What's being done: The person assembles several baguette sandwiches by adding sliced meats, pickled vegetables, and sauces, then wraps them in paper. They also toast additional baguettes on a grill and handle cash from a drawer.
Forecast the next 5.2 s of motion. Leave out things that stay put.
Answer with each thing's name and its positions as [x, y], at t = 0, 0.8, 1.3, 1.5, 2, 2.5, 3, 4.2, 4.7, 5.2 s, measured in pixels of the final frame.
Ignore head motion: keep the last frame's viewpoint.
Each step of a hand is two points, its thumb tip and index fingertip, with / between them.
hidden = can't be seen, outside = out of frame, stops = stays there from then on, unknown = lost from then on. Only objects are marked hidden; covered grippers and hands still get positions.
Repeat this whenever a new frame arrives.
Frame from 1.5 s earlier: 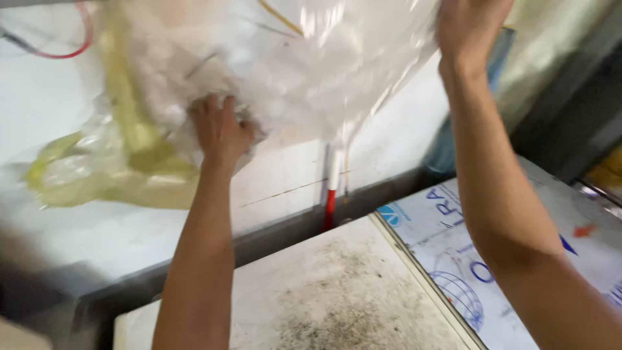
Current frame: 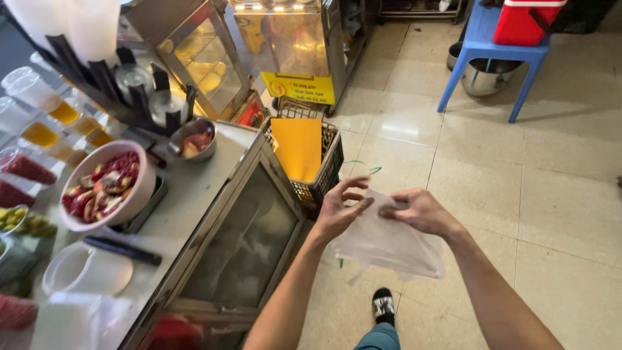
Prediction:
clear plastic bag: [387, 238] [427, 37] outside outside outside outside outside outside outside outside
left hand: [371, 206]/[371, 187] [378, 42]/[392, 46] outside/[407, 2] outside outside outside outside outside outside outside
right hand: [383, 214]/[381, 205] outside outside outside outside outside outside outside outside outside

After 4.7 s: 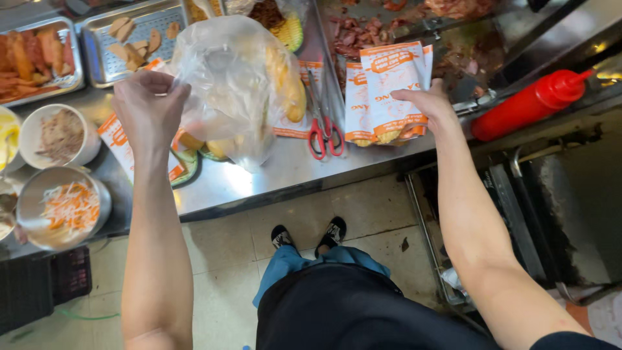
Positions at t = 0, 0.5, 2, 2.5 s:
clear plastic bag: [231, 83] [196, 90] [235, 82] [233, 81]
bunch of paper-wrapped sandwiches: [397, 89] [278, 134] [228, 90] [233, 101]
single paper-wrapped sandwich: [360, 105] [360, 105] [388, 88] [244, 53]
left hand: [190, 88]/[179, 80] [140, 96]/[148, 85] [185, 125]/[148, 60] [196, 96]/[167, 42]
right hand: [396, 94]/[414, 83] [296, 123]/[286, 118] [387, 92]/[386, 88] [256, 52]/[248, 56]

